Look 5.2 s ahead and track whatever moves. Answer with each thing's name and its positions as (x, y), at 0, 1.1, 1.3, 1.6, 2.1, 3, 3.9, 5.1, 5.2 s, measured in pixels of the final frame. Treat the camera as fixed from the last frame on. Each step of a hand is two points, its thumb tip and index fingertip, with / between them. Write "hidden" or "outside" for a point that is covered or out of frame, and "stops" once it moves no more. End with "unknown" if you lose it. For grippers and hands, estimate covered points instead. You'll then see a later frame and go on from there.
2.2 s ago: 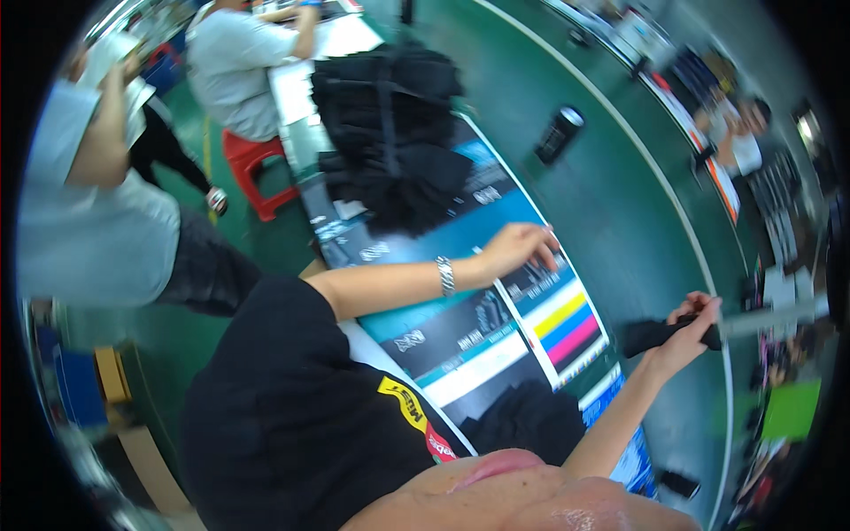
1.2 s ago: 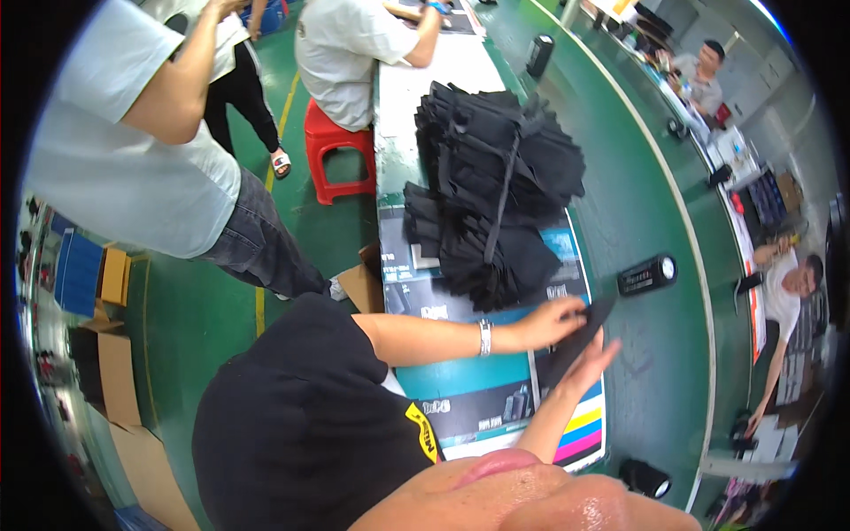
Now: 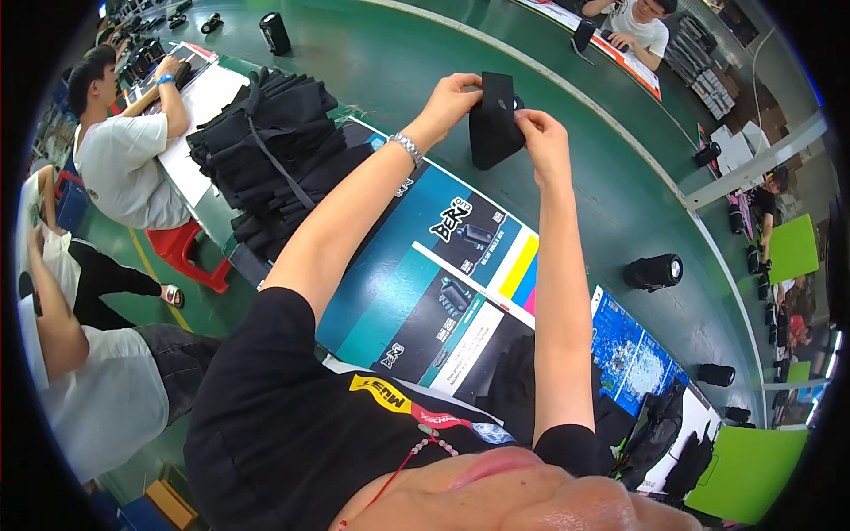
black cylindrical speaker: (515, 109) (515, 109) (515, 109) (531, 145) (548, 155) (523, 149) (559, 173) (564, 187) (568, 196)
black fabric sleeve: (494, 122) (529, 135) (533, 146) (526, 153) (541, 161) (522, 150) (553, 178) (564, 196) (570, 203)
left hand: (485, 92)/(493, 87) (532, 96)/(533, 113) (537, 122)/(541, 131) (524, 137)/(518, 140) (529, 141)/(525, 134) (484, 96)/(537, 110) (576, 143)/(562, 144) (561, 147)/(570, 168) (570, 160)/(574, 178)
right hand: (521, 111)/(519, 113) (543, 133)/(541, 139) (556, 144)/(554, 152) (554, 162)/(550, 164) (563, 169)/(561, 169) (563, 156)/(524, 156) (560, 158)/(570, 161) (584, 177)/(579, 172) (601, 191)/(592, 189)

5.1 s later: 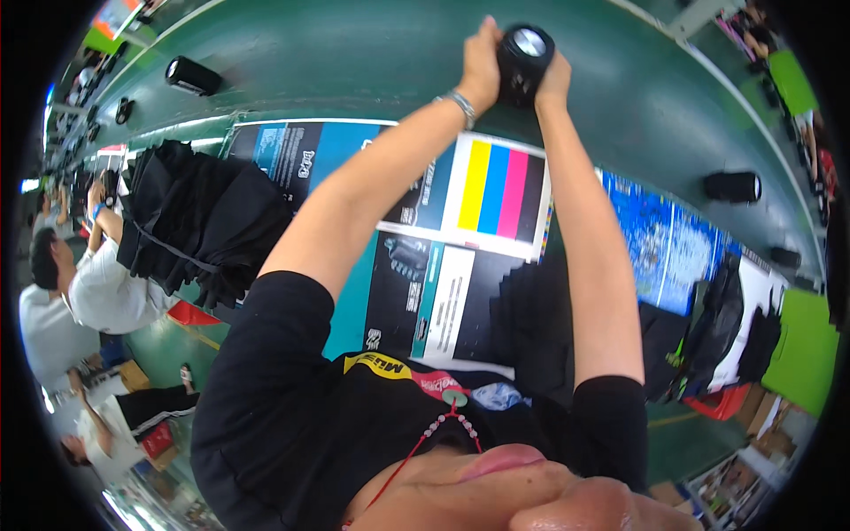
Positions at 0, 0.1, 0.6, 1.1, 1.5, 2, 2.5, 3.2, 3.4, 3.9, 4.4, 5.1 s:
black cylindrical speaker: (522, 62) (533, 70) (600, 81) stops
black fabric sleeve: (521, 74) (536, 82) (683, 219) stops
black fabric sleeve: hidden hidden hidden hidden hidden hidden hidden (610, 397) (643, 378) (703, 348) (470, 197) (432, 189)
loose pile of black fabric sleeves: (547, 325) (547, 325) (547, 325) (547, 325) (562, 334) (585, 346) (610, 356) (631, 362) (645, 368) (650, 432) (368, 512) (368, 512)
left hand: (486, 19)/(513, 38) (505, 29)/(525, 48) (466, 210)/(476, 196) (483, 225)/(491, 218) (481, 214)/(489, 213) (514, 356)/(562, 322) (540, 334)/(583, 329) (553, 378)/(586, 367) (580, 357)/(609, 350) (568, 327)/(595, 302) (459, 176)/(467, 178) (445, 145)/(438, 183)
right hand: (540, 42)/(532, 38) (571, 50)/(559, 52) (620, 266)/(635, 246) (643, 239)/(648, 229) (651, 224)/(656, 210) (701, 376)/(720, 372) (625, 365)/(669, 364) (648, 396)/(652, 397) (687, 377)/(692, 377) (737, 342)/(735, 329) (500, 164)/(496, 161) (449, 194)/(452, 191)

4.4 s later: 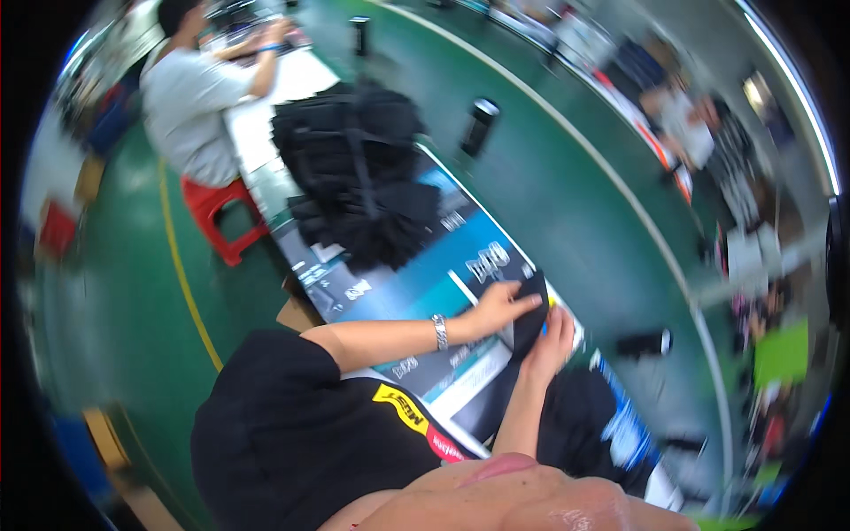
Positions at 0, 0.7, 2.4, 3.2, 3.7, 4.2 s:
black fabric sleeve: (529, 316) (505, 296) (553, 318) (520, 381) (503, 362) (519, 365)
left hand: (540, 300)/(534, 304) (538, 277)/(509, 296) (537, 318)/(538, 314) (488, 374)/(485, 374) (513, 347)/(498, 350) (511, 318)/(514, 343)
right hand: (558, 309)/(554, 305) (513, 306)/(514, 307) (571, 317)/(569, 310) (556, 373)/(550, 368) (537, 385)/(526, 380) (588, 365)/(558, 356)

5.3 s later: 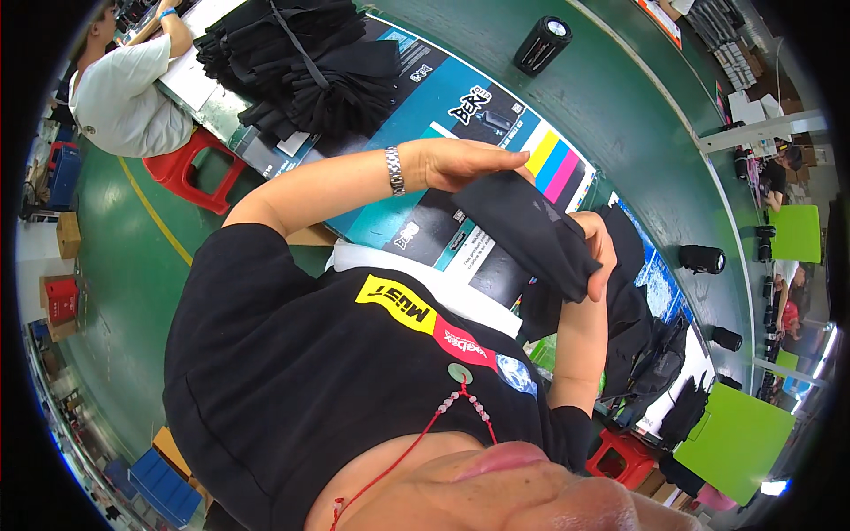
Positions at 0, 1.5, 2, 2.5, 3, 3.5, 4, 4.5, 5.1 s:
black cylindrical speaker: (542, 45) (542, 45) (542, 45) (542, 45) (616, 97) (625, 118) (658, 139) (654, 95) (655, 113)
black fabric sleeve: (529, 228) (578, 120) (603, 72) (606, 82) (596, 103) (604, 121) (628, 138) (631, 92) (632, 116)
left hand: (519, 144)/(529, 195) (541, 75)/(555, 90) (570, 45)/(573, 48) (605, 56)/(602, 67) (591, 80)/(586, 82) (586, 97)/(579, 94) (630, 131)/(631, 105) (570, 43)/(563, 42) (628, 77)/(621, 67)
right hand: (603, 303)/(565, 257) (594, 105)/(588, 101) (608, 70)/(606, 75) (609, 92)/(605, 91) (606, 115)/(601, 115) (608, 135)/(606, 134) (615, 126)/(617, 137) (591, 79)/(610, 77) (597, 91)/(608, 97)

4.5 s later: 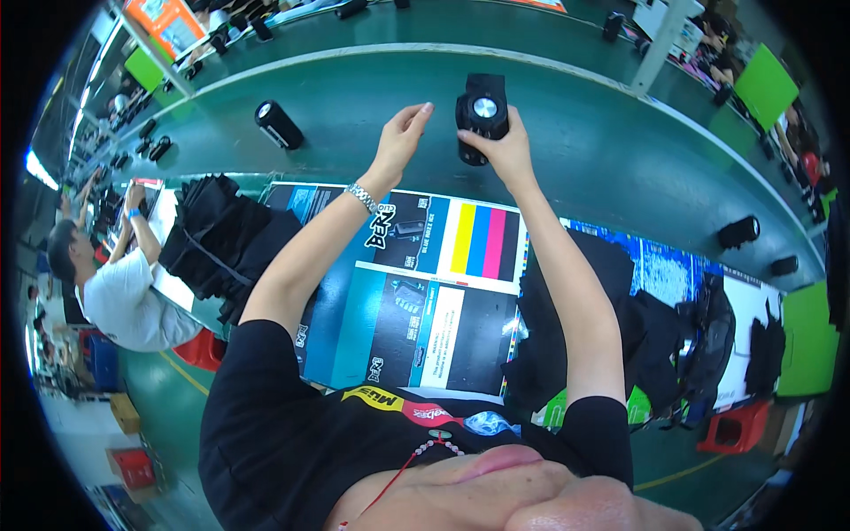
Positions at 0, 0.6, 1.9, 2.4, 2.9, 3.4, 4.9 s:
black cylindrical speaker: (481, 125) (510, 136) (514, 170) stops
black fabric sleeve: (478, 130) (503, 150) (512, 175) stops
black fabric sleeve: hidden hidden hidden (595, 242) (560, 226) (442, 254) (438, 280)
left hand: (430, 110)/(432, 109) (501, 98)/(491, 93) (480, 115)/(494, 128) (387, 228)/(409, 231) (424, 262)/(429, 243) (437, 264)/(432, 251) (423, 254)/(434, 254)
right hand: (467, 131)/(489, 110) (480, 136)/(503, 128) (571, 130)/(558, 138) (602, 244)/(613, 237) (583, 214)/(580, 206) (456, 251)/(457, 251) (468, 247)/(462, 247)

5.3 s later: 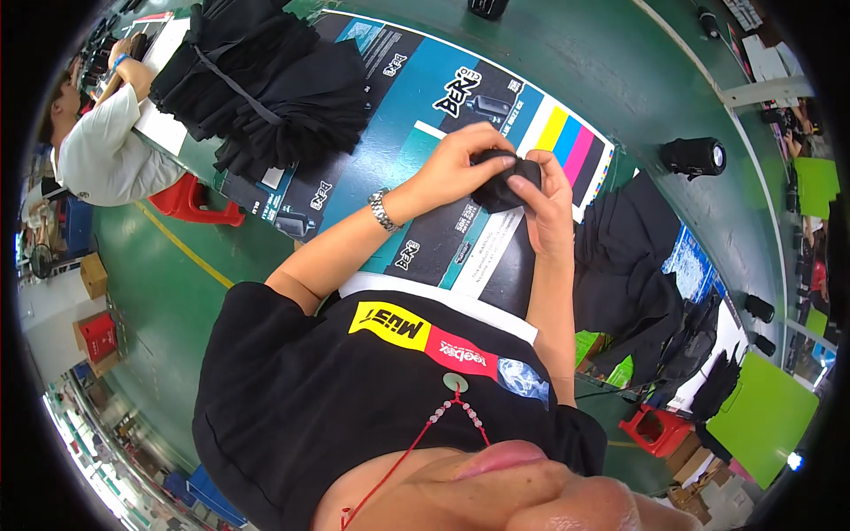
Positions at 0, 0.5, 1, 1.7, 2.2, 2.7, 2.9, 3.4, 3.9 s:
black fabric sleeve: (505, 183) (499, 177) (502, 163) (491, 175) (485, 195) (507, 202) (495, 192) (496, 263) (501, 240)
left hand: (508, 161)/(512, 151) (495, 149)/(493, 159) (500, 155)/(503, 151) (485, 143)/(504, 161) (490, 183)/(496, 198) (489, 148)/(501, 164) (487, 158)/(495, 174) (494, 239)/(490, 239) (536, 216)/(542, 196)
right hand: (515, 176)/(526, 156) (517, 171)/(528, 151) (532, 158)/(544, 148) (512, 164)/(505, 147) (504, 174)/(500, 155) (555, 184)/(548, 193) (559, 170)/(541, 190) (526, 255)/(546, 269) (540, 206)/(525, 226)

